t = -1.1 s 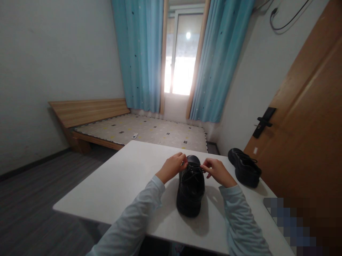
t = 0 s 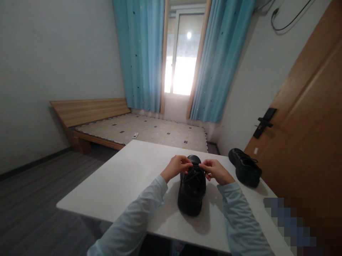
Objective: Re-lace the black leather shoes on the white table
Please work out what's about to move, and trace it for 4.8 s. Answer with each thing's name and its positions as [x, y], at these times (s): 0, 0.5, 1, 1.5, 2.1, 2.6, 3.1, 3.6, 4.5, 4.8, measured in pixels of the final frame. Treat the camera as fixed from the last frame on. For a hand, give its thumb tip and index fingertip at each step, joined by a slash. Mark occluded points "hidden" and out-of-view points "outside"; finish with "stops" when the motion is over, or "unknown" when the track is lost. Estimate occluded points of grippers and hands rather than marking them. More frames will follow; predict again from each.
left hand: [193, 165]/[192, 166] [185, 162]/[186, 164] [183, 161]/[182, 162] [182, 167]/[182, 169] [187, 161]/[188, 159] [196, 168]/[193, 166] [189, 164]/[187, 165] [185, 167]/[183, 168] [196, 165]/[191, 165] [192, 158]/[188, 161]
right hand: [198, 165]/[203, 168] [201, 164]/[207, 167] [202, 169]/[207, 170] [202, 172]/[208, 172] [201, 165]/[203, 165] [196, 166]/[199, 167] [200, 166]/[203, 169] [202, 170]/[205, 172] [197, 162]/[201, 167] [201, 158]/[204, 164]

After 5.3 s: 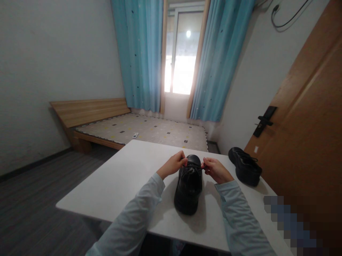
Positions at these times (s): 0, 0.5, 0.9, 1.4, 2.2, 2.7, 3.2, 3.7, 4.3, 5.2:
left hand: [188, 159]/[185, 162] [185, 163]/[182, 164] [184, 164]/[182, 165] [190, 167]/[188, 166] [187, 174]/[189, 170] [187, 176]/[189, 170] [191, 174]/[188, 169] [191, 172]/[188, 170] [198, 183]/[191, 178] [186, 172]/[189, 177]
right hand: [202, 158]/[204, 165] [201, 161]/[206, 167] [200, 162]/[206, 167] [194, 166]/[198, 165] [196, 175]/[195, 173] [196, 174]/[196, 172] stops

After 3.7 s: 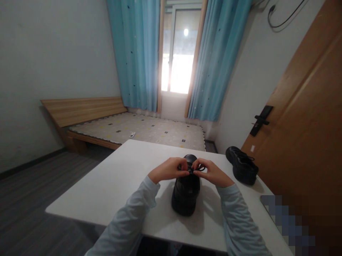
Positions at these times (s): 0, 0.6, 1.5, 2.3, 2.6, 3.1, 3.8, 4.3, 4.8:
black shoelace: [191, 171] [194, 170] [193, 170] [191, 165] stops
left hand: [189, 174]/[186, 172] [196, 185]/[188, 180] [184, 174]/[186, 178] [193, 159]/[194, 159] [194, 160]/[196, 160] [194, 160]/[192, 158] [192, 167]/[189, 161] [193, 172]/[195, 169] [190, 165]/[189, 164]
right hand: [194, 172]/[194, 170] [194, 173]/[194, 171] [195, 173]/[195, 171] [197, 158]/[199, 159] [191, 162]/[191, 164] [191, 163]/[190, 164] [191, 164]/[193, 163] stops

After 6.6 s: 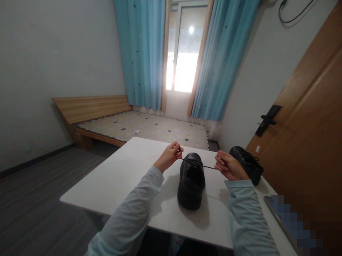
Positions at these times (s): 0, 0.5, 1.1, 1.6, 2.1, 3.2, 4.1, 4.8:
left hand: [182, 144]/[178, 148] [182, 148]/[177, 152] [186, 153]/[181, 158] [194, 167]/[191, 167] [193, 165]/[191, 165] [187, 167]/[189, 165] [188, 162]/[190, 163] [193, 163]/[191, 162]
right hand: [218, 151]/[221, 159] [214, 157]/[220, 164] [215, 154]/[218, 161] [201, 173]/[204, 171] [202, 175]/[205, 179] [200, 163]/[195, 163] [199, 162]/[194, 161] [198, 162]/[194, 159]

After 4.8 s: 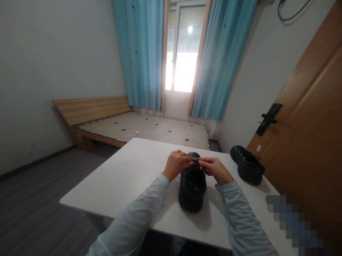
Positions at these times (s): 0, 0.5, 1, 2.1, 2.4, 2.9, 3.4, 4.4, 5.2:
black shoelace: [196, 162] [195, 162] [196, 162] [195, 164] [196, 165] [197, 167] [196, 167] [220, 148] [220, 148]
left hand: [194, 163]/[192, 162] [195, 162]/[195, 162] [196, 163]/[196, 164] [189, 161]/[190, 161] [189, 164]/[189, 166] [188, 165]/[184, 168] [186, 168]/[184, 171] [184, 160]/[184, 162] [180, 162]/[182, 162]
right hand: [198, 162]/[194, 160] [197, 163]/[193, 159] [197, 163]/[195, 160] [198, 164]/[201, 167] [202, 165]/[205, 168] [205, 170]/[207, 171] [204, 172]/[208, 173] [206, 158]/[206, 159] [190, 199]/[190, 193]

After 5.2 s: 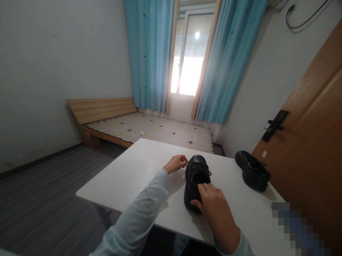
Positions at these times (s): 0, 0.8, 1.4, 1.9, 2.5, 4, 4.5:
black leather shoe: [198, 184] [212, 175] [228, 164] [228, 163] [224, 162] [227, 163] [216, 161]
right hand: [196, 199]/[197, 193] [221, 180]/[218, 176] [233, 166]/[232, 163] [233, 168]/[233, 165] [219, 157]/[216, 153] [232, 167]/[231, 163] [217, 165]/[217, 161]

